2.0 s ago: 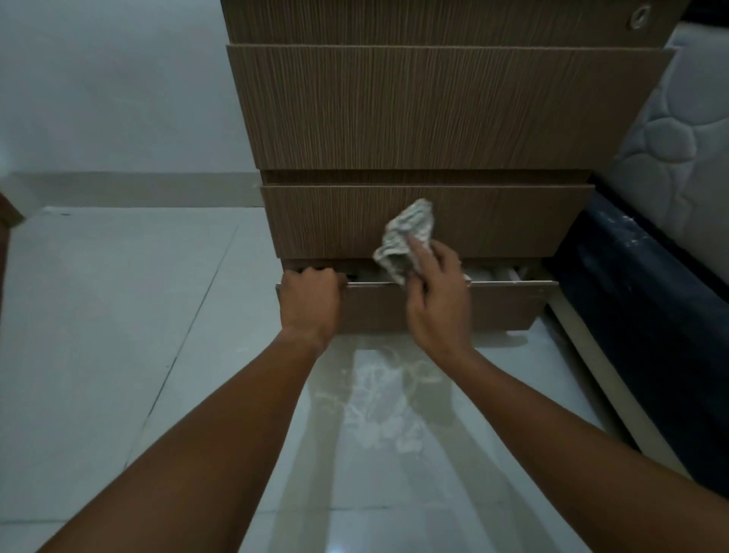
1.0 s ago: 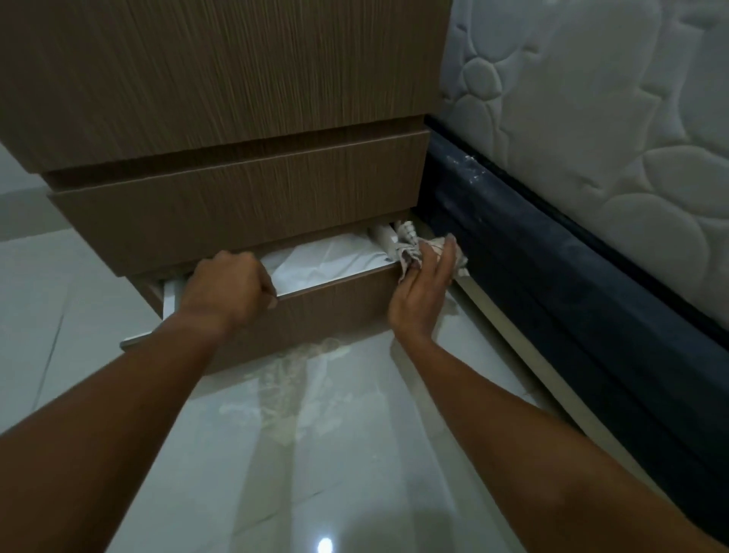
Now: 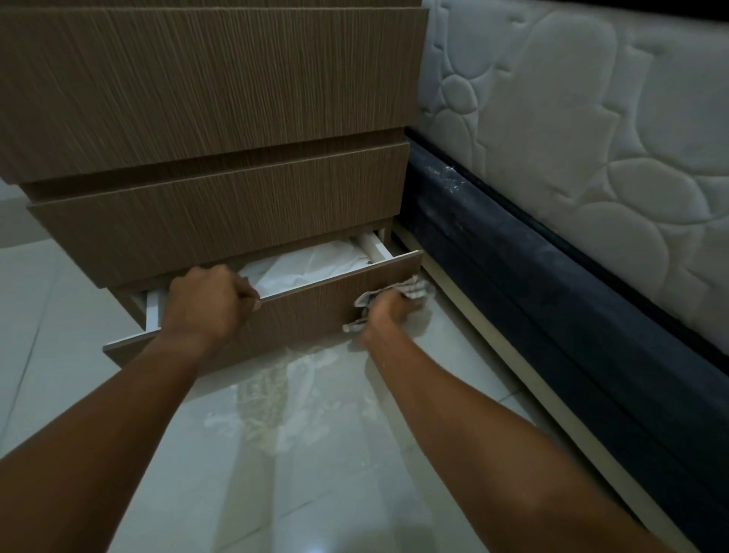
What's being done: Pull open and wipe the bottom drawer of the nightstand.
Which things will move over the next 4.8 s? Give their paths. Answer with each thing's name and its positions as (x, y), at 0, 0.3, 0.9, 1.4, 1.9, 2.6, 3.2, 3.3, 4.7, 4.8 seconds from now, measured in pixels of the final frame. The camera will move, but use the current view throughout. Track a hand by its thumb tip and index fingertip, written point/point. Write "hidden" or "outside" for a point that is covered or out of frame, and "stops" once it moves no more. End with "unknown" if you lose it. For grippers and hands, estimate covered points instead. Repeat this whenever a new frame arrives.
white checkered cloth: (391, 293) (421, 250) (259, 352) (267, 302) (158, 313) (237, 336) (299, 268) (297, 276) (356, 233) (359, 234)
brown wooden nightstand drawer: (273, 323) (271, 320) (279, 319) (285, 319) (272, 323) (274, 317) (270, 310) (268, 310) (262, 287) (261, 286)
left hand: (256, 290)/(259, 291) (255, 291)/(258, 289) (242, 299)/(246, 291) (156, 318)/(141, 324) (88, 331)/(110, 332) (150, 324)/(151, 319) (153, 306)/(154, 315) (153, 305)/(152, 314) (196, 295)/(201, 289) (192, 293)/(201, 291)
right hand: (414, 320)/(399, 305) (417, 257)/(414, 259) (235, 355)/(242, 351) (245, 332)/(249, 300) (142, 368)/(116, 367) (255, 361)/(226, 357) (308, 311)/(283, 279) (294, 306)/(280, 272) (361, 244)/(384, 227) (363, 248)/(385, 230)

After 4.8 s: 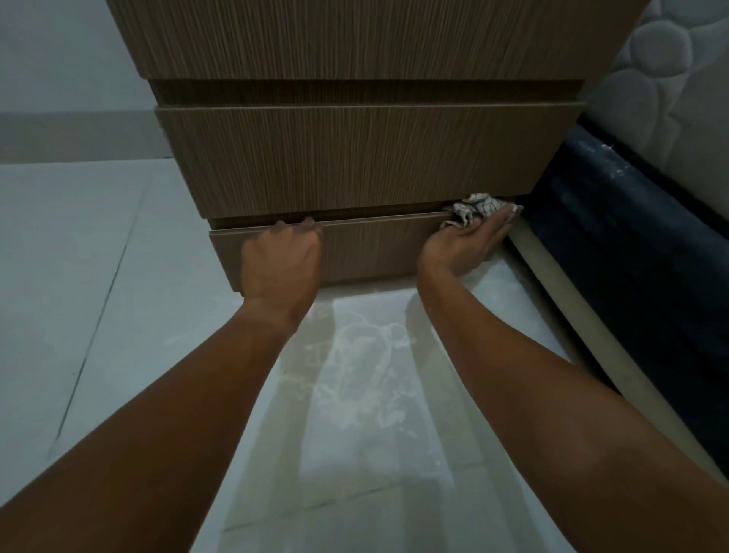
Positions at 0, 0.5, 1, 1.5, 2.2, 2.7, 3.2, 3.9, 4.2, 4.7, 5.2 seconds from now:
white checkered cloth: (478, 210) (447, 235) (496, 213) (440, 261) (450, 265) (313, 276) (144, 283) (266, 234) (363, 267) (499, 44) hidden
brown wooden nightstand drawer: (367, 250) (364, 253) (368, 253) (363, 248) (361, 249) (366, 250) (375, 250) (383, 247) (380, 247) stops
left hand: (296, 243)/(303, 243) (314, 240)/(315, 248) (325, 238)/(320, 253) (356, 234)/(356, 240) (356, 216)/(374, 207) (273, 220)/(277, 213) (232, 225)/(242, 217) (217, 236)/(228, 222) (260, 267)/(248, 248) (412, 32)/(423, 76) outside
right hand: (481, 226)/(511, 210) (461, 260)/(465, 242) (492, 209)/(518, 197) (431, 268)/(433, 265) (441, 267)/(433, 269) (318, 282)/(316, 288) (210, 289)/(200, 282) (281, 268)/(257, 254) (382, 282)/(379, 278) (488, 64)/outside outside

